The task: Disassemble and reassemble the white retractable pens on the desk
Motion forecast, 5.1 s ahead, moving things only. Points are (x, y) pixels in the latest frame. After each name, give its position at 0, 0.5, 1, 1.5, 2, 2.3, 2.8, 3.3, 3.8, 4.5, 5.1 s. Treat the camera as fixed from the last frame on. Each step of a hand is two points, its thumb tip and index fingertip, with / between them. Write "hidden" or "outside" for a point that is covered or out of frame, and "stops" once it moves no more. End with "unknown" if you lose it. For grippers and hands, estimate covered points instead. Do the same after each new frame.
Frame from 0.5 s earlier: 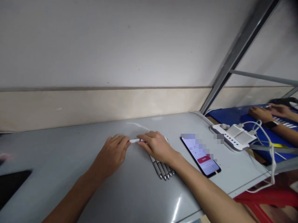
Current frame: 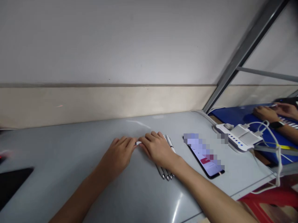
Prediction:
white retractable pen: (138, 143) (139, 144) (139, 142) (141, 142) (133, 137) (138, 140) (138, 146) (138, 145) (138, 146) stops
left hand: (136, 146)/(135, 149) (134, 148)/(135, 151) (137, 146)/(135, 148) (135, 148)/(140, 143) (126, 143)/(131, 135) (131, 146)/(135, 141) (135, 149)/(135, 152) (135, 148)/(135, 150) (136, 149)/(135, 153) (137, 150)/(136, 152) (133, 148)/(134, 154)
right hand: (141, 145)/(141, 143) (140, 147)/(140, 146) (143, 144)/(141, 143) (150, 141)/(144, 141) (151, 134)/(146, 132) (147, 141)/(140, 137) (143, 146)/(140, 146) (141, 146)/(140, 146) (141, 148)/(142, 146) (143, 148)/(142, 145) (139, 151)/(142, 150)

